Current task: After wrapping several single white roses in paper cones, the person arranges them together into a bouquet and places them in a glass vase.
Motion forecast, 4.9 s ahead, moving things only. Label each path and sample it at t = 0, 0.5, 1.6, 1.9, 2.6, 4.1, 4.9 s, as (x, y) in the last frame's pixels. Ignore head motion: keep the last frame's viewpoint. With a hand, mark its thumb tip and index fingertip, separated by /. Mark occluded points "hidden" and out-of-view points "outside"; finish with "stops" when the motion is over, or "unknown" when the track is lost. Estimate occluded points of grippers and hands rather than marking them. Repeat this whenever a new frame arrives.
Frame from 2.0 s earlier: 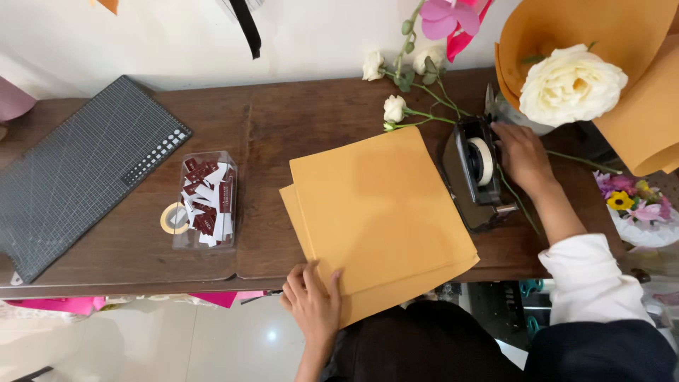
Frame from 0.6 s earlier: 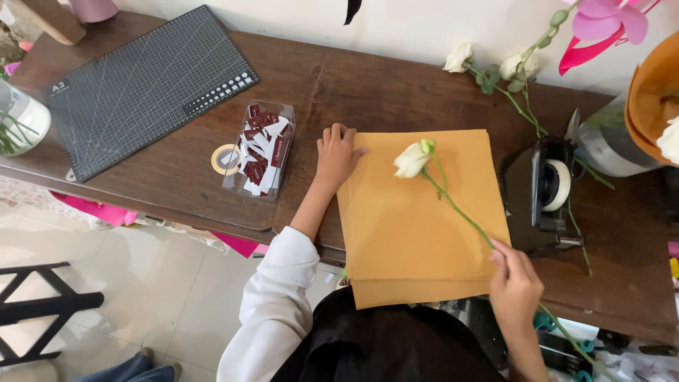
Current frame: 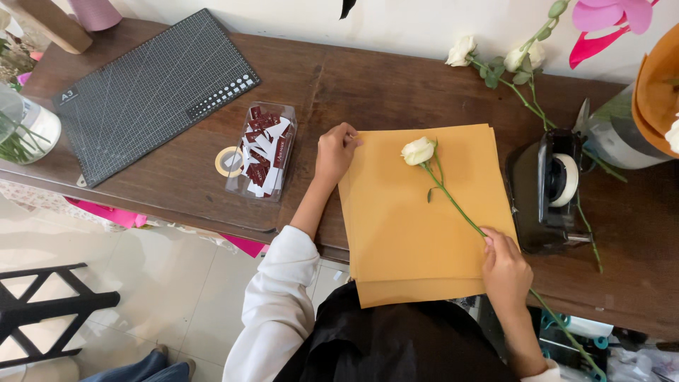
white rose with long stem and bud: (450, 197) (453, 202) (469, 201) (472, 200) stops
left hand: (364, 146)/(358, 139) (360, 143)/(362, 141) (449, 150)/(451, 138) (442, 152)/(453, 132) (454, 144)/(456, 134) (517, 137)/(503, 132) (511, 135)/(507, 129)
right hand: (488, 244)/(482, 236) (487, 245)/(481, 236) (494, 248)/(495, 246) (496, 248)/(495, 247) (496, 248)/(496, 247) (501, 252)/(500, 249) (502, 252)/(501, 249)

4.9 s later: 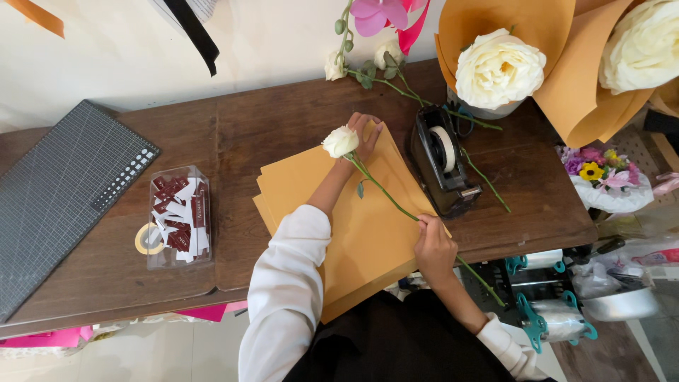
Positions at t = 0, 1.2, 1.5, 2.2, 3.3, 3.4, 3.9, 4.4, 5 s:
white rose with long stem and bud: (382, 190) (385, 189) (387, 186) (393, 190) (393, 190) (393, 190) (393, 190) (393, 190) (347, 188)
orange wrapping paper sheet: (359, 218) (359, 218) (359, 218) (359, 218) (348, 207) (348, 206) (347, 201) (350, 203) (344, 219)
left hand: (389, 124)/(384, 120) (361, 139)/(358, 119) (289, 174)/(285, 163) (262, 265)/(268, 262) (349, 261)/(299, 225) (349, 261)/(298, 225) (299, 265)/(260, 242) (312, 259)/(294, 235) (302, 291)/(278, 260)
right hand: (421, 226)/(421, 224) (421, 222)/(420, 221) (418, 215)/(413, 206) (331, 296)/(324, 289) (351, 253)/(346, 240) (351, 252)/(346, 239) (356, 229)/(360, 225) (449, 251)/(464, 235) (445, 241)/(433, 234)

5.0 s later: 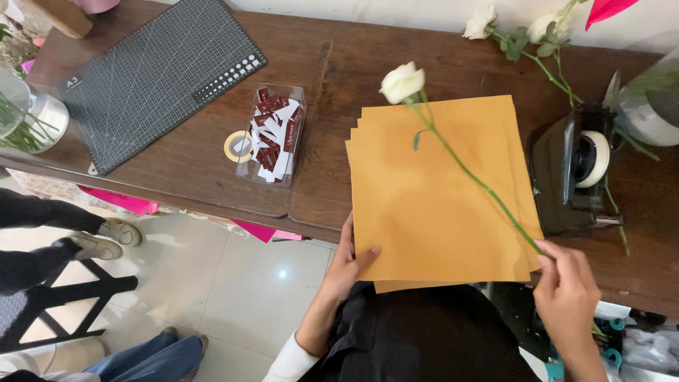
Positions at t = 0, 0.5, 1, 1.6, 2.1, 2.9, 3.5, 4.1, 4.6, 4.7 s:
white rose with long stem and bud: (462, 166) (420, 187) (427, 195) (428, 195) (428, 195) (370, 140) (371, 135) stops
orange wrapping paper sheet: (437, 196) (437, 195) (437, 202) (439, 190) (437, 192) (423, 179) (419, 172) stops
left hand: (379, 252)/(360, 213) (347, 256)/(364, 227) (354, 246)/(381, 231) (413, 217)/(409, 215) (411, 194)/(404, 196) (398, 171)/(405, 173) (394, 144)/(391, 164) (391, 163)/(384, 165) stops
right hand: (552, 262)/(541, 249) (518, 269)/(506, 257) (525, 271)/(511, 257) (480, 203)/(515, 183) (484, 199)/(509, 186) (437, 234)/(426, 211) (449, 231)/(424, 214) stops

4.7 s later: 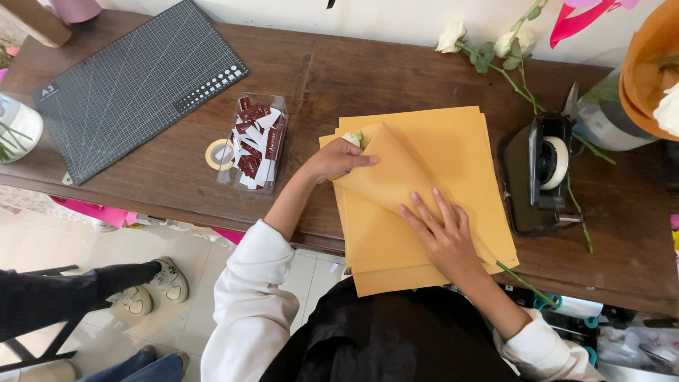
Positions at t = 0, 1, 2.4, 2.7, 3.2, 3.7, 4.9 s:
white rose with long stem and bud: (353, 139) (353, 139) hidden (360, 128) hidden hidden (357, 123)
left hand: (371, 166)/(366, 169) (376, 177)/(373, 173) (390, 167)/(391, 159) (390, 168)/(391, 159) (385, 163)/(385, 155) stops
right hand: (428, 231)/(402, 215) (430, 232)/(402, 213) (455, 230)/(459, 230) (454, 230)/(454, 233) (466, 230)/(465, 220) (447, 234)/(461, 210) (449, 230)/(453, 225)

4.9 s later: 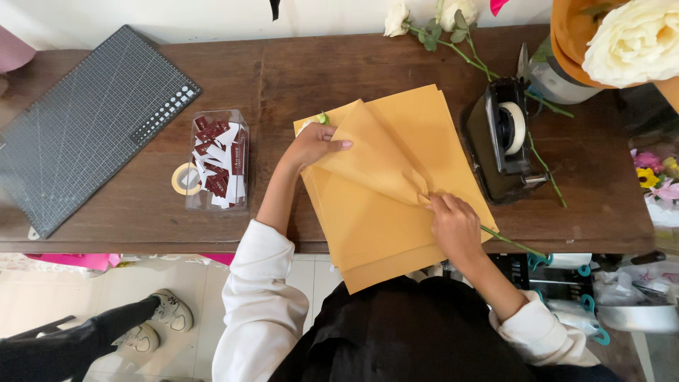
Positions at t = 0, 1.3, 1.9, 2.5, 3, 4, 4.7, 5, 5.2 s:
white rose with long stem and bud: (316, 121) (316, 132) (258, 121) (246, 113) (284, 94) (279, 87) (322, 92) (297, 98) (294, 107)
orange wrapping paper sheet: (373, 159) (368, 151) (326, 135) (333, 124) (368, 127) (358, 130) (415, 134) (386, 142) (385, 143)
left hand: (354, 153)/(354, 146) (343, 189)/(348, 194) (403, 226)/(408, 228) (395, 225)/(404, 232) (399, 219)/(410, 231) (408, 224)/(411, 241) (421, 230)/(423, 242) (430, 249)/(436, 244) (425, 254)/(434, 238)
right hand: (429, 209)/(432, 204) (432, 208)/(434, 204) (409, 215)/(405, 208) (405, 224)/(399, 217) (405, 226)/(404, 224) (424, 218)/(420, 225) (428, 230)/(420, 216) (430, 240)/(420, 229) (431, 244)/(428, 243)

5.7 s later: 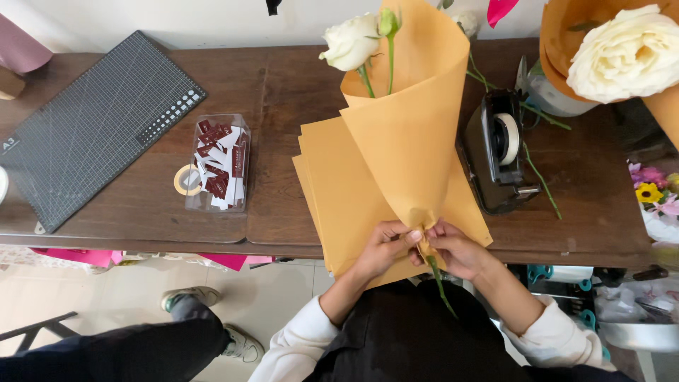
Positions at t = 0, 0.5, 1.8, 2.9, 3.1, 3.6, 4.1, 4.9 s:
white rose with long stem and bud: (362, 66) (318, 88) (394, 81) (399, 85) (406, 84) (409, 81) (406, 84) (223, 105)
orange wrapping paper sheet: (408, 127) (373, 123) (412, 131) (421, 134) (422, 135) (420, 132) (414, 132) (224, 77)
left hand: (423, 241)/(431, 241) (419, 226)/(431, 229) (430, 237)/(440, 241) (430, 242)/(440, 244) (429, 243)/(439, 244) (423, 242)/(431, 250) (422, 244)/(428, 252) (237, 201)/(248, 216)
right hand: (419, 243)/(428, 245) (441, 259)/(425, 256) (435, 275)/(432, 270) (431, 277)/(428, 276) (429, 278)/(429, 278) (422, 278)/(421, 279) (420, 278)/(419, 279) (459, 267)/(450, 260)

